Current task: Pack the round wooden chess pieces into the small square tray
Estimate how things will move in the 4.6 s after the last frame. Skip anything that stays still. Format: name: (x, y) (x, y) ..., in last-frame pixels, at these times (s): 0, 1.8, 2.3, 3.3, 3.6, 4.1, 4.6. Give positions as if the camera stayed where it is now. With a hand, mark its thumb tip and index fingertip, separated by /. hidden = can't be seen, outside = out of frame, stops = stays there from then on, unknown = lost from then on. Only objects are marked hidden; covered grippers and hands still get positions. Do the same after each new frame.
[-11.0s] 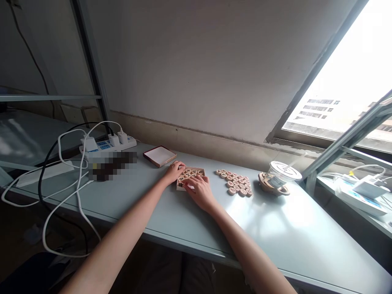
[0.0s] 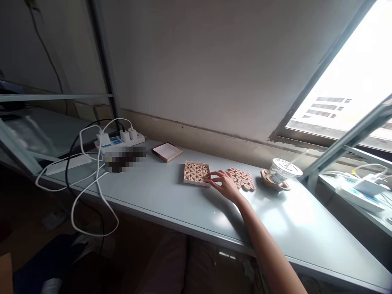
round wooden chess piece: (206, 178) (216, 184) stops
round wooden chess piece: hidden (220, 176) (192, 163) (195, 166) stops
round wooden chess piece: hidden hidden hidden hidden hidden (227, 167) (208, 165)
right hand: (208, 180)/(205, 181) (218, 174)/(218, 175) (195, 164)/(194, 160) (201, 168)/(199, 166) (209, 167)/(207, 164) (229, 171)/(224, 166) (209, 167)/(208, 164)

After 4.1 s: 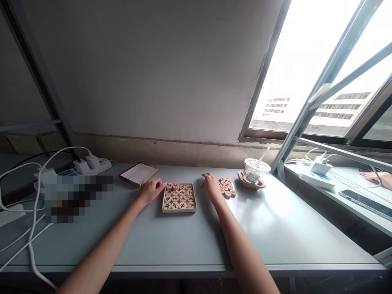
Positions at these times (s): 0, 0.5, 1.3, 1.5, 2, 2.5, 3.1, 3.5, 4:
round wooden chess piece: (205, 177) (185, 180) (176, 185) stops
round wooden chess piece: hidden hidden hidden hidden hidden (212, 183) (189, 184) stops
left hand: (167, 184)/(160, 189) (168, 189)/(162, 197) (167, 189)/(161, 197) (167, 189)/(162, 194) (167, 190)/(166, 187) (167, 189)/(163, 192) (167, 190)/(162, 199) stops
right hand: (208, 181)/(202, 177) (186, 183)/(184, 180) (177, 186)/(178, 182) (176, 187)/(177, 181) (187, 186)/(189, 186) (210, 180)/(210, 179) (187, 186)/(189, 183) (202, 180)/(204, 175) (209, 182)/(204, 179)

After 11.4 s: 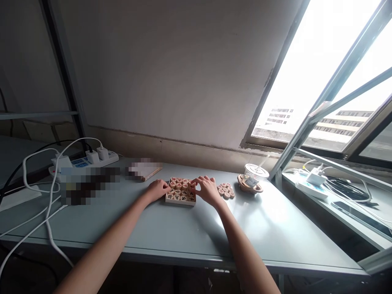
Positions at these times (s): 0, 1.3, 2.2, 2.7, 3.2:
round wooden chess piece: hidden hidden (209, 189) (200, 188) (194, 183)
right hand: (191, 188)/(193, 184) (192, 187)/(195, 186) (207, 188)/(213, 181) (200, 189)/(196, 187) (190, 184)/(191, 181)

